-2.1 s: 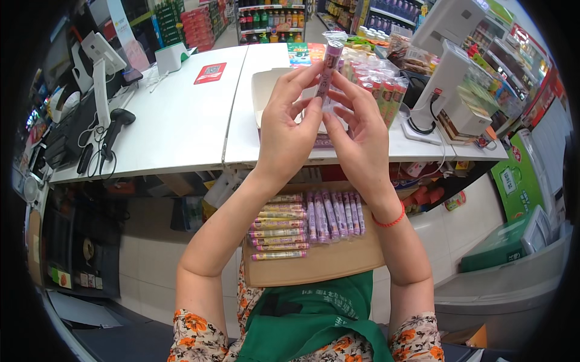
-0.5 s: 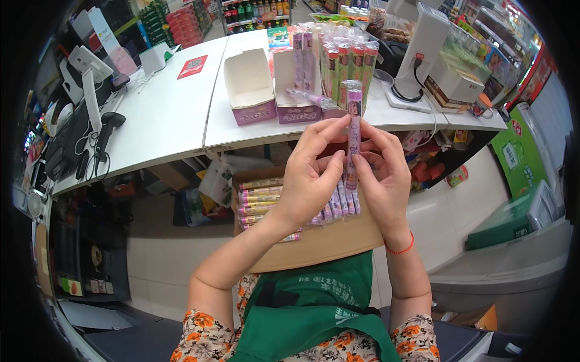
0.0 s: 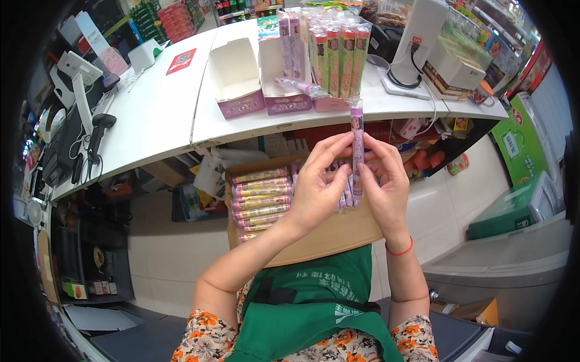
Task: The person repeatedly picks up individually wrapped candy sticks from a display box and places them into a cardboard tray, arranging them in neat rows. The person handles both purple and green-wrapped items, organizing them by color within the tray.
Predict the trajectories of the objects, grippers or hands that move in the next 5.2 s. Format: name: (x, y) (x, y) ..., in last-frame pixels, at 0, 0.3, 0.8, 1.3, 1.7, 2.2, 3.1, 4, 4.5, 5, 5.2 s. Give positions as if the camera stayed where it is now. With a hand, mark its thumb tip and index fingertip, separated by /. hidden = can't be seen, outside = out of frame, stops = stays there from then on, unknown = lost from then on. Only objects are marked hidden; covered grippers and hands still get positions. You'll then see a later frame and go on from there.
purple wrapped candy stick: (358, 149) (358, 160) (359, 169) (359, 173) (359, 175) (359, 176) (358, 178) (358, 178) (362, 176) stops
left hand: (346, 170)/(354, 133) (347, 180)/(355, 147) (351, 187)/(355, 159) (351, 191)/(355, 165) (352, 192)/(354, 170) (352, 191)/(355, 172) (352, 193)/(353, 176) (352, 195)/(354, 177) (353, 196)/(356, 180) (349, 207)/(353, 191) (348, 212)/(353, 195)
right hand: (361, 166)/(363, 134) (360, 175)/(364, 147) (362, 182)/(363, 158) (362, 185)/(362, 164) (361, 188)/(361, 168) (362, 191)/(362, 173) (359, 194)/(359, 178) (356, 195)/(355, 178) (358, 195)/(362, 182) (359, 203)/(362, 195) (359, 204)/(362, 196)

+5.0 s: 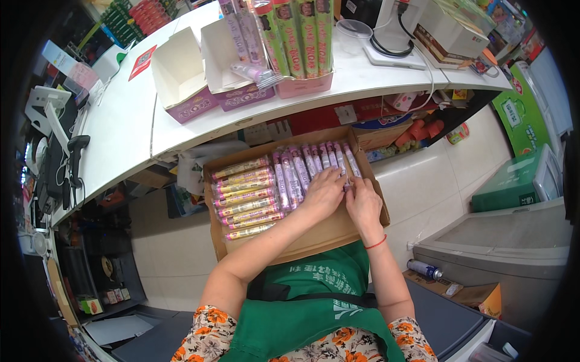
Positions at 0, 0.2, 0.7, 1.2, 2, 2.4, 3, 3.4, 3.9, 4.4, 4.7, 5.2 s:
purple wrapped candy stick: (255, 74) (255, 74) (255, 74) (255, 74) (255, 74) (255, 74) (248, 71) (234, 67) (242, 67) (280, 125) (292, 152) (309, 172)
left hand: (340, 193)/(344, 175) (340, 198)/(344, 179) (341, 191)/(343, 174) (340, 190)/(343, 170) (300, 159)/(289, 116) (271, 122)/(256, 77) (248, 92)/(249, 56) (234, 83)/(225, 43) (236, 98)/(215, 43) (280, 143)/(269, 98) (294, 155)/(285, 118) (308, 168)/(304, 142)
right hand: (351, 188)/(353, 179) (351, 189)/(354, 179) (348, 187)/(350, 174) (348, 184)/(350, 169) (301, 136)/(307, 106) (284, 99)/(290, 64) (264, 81)/(257, 57) (242, 75)/(233, 47) (239, 87)/(243, 38) (276, 120)/(289, 82) (289, 141)/(303, 108) (314, 161)/(316, 144)

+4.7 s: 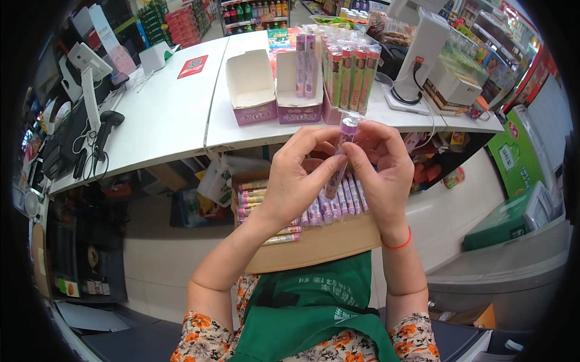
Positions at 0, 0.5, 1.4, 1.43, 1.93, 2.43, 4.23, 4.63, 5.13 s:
purple wrapped candy stick: (341, 157) (340, 181) (343, 191) (343, 191) (345, 192) (344, 190) (338, 191) (333, 184) (333, 184)
left hand: (343, 158)/(341, 132) (340, 178)/(337, 159) (339, 187)/(336, 174) (339, 187)/(336, 174) (336, 195)/(336, 180) (339, 199)/(337, 184) (472, 311)/(466, 348) (374, 214)/(392, 215) (312, 141)/(312, 109)
right hand: (344, 146)/(357, 126) (346, 172)/(350, 160) (343, 201)/(345, 176) (343, 201)/(345, 176) (345, 200)/(347, 180) (342, 198)/(344, 182) (345, 200)/(345, 188) (346, 185)/(347, 170) (332, 146)/(333, 115)

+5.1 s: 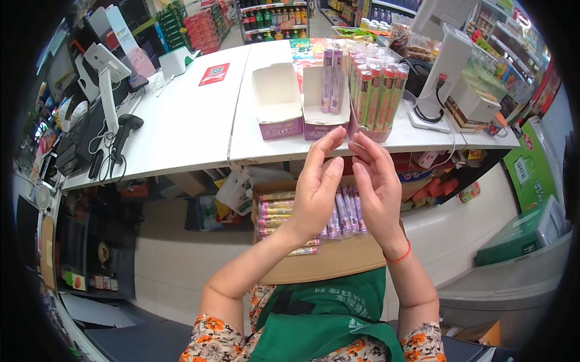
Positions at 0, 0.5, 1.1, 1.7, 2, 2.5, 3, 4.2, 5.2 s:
purple wrapped candy stick: (327, 81) (327, 81) (327, 81) (325, 76) (325, 73) (323, 68) (340, 93) (359, 187) (345, 205)
left hand: (337, 161)/(338, 128) (325, 122)/(324, 93) (324, 91)/(317, 75) (326, 95)/(320, 78) (325, 95)/(320, 74) (322, 103)/(321, 68) (333, 131)/(335, 90) (345, 207)/(354, 179) (336, 227)/(342, 206)
right hand: (357, 167)/(358, 135) (337, 128)/(341, 93) (332, 103)/(336, 76) (329, 102)/(330, 80) (327, 103)/(329, 74) (332, 110)/(331, 71) (347, 131)/(349, 88) (360, 205)/(364, 178) (349, 218)/(348, 198)

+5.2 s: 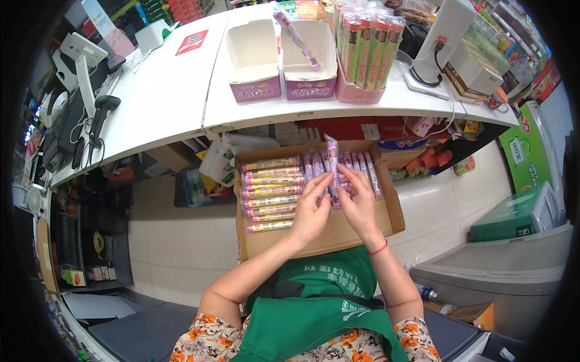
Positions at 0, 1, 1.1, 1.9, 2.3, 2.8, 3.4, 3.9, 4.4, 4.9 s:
left hand: (326, 197)/(332, 174) (330, 196)/(333, 178) (331, 196)/(334, 177) (338, 192)/(341, 175) (336, 191)/(338, 174) (334, 185)/(338, 165) (327, 145)/(329, 113) (316, 90)/(315, 58) (308, 58)/(297, 44) (305, 49)/(297, 39)
right hand: (339, 187)/(338, 165) (340, 188)/(337, 169) (340, 188)/(337, 169) (347, 186)/(344, 168) (341, 187)/(340, 170) (340, 181)/(340, 158) (331, 140)/(332, 109) (322, 89)/(319, 59) (313, 63)/(313, 38) (310, 57)/(310, 37)

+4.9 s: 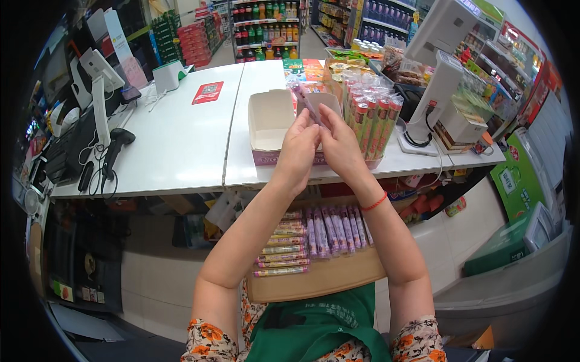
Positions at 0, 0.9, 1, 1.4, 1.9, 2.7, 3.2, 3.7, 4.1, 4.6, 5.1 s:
purple wrapped candy stick: (309, 108) (312, 103) (311, 100) (314, 97) (326, 99) (368, 164) (371, 193) (363, 212) (354, 220) (350, 226) (354, 225)
left hand: (318, 122)/(310, 108) (321, 121)/(312, 102) (321, 121)/(313, 100) (316, 126)/(313, 101) (328, 140)/(322, 101) (358, 199)/(366, 160) (360, 224)/(370, 192) (352, 236)/(363, 213) (346, 240)/(355, 222) (347, 239)/(351, 225) (352, 236)/(355, 223)
right hand: (320, 126)/(320, 105) (317, 123)/(317, 100) (317, 123)/(317, 99) (320, 127)/(320, 95) (332, 137)/(334, 96) (369, 190)/(379, 157) (372, 214)/(380, 188) (365, 227)/(368, 207) (358, 232)/(359, 214) (354, 233)/(354, 218) (358, 233)/(359, 217)

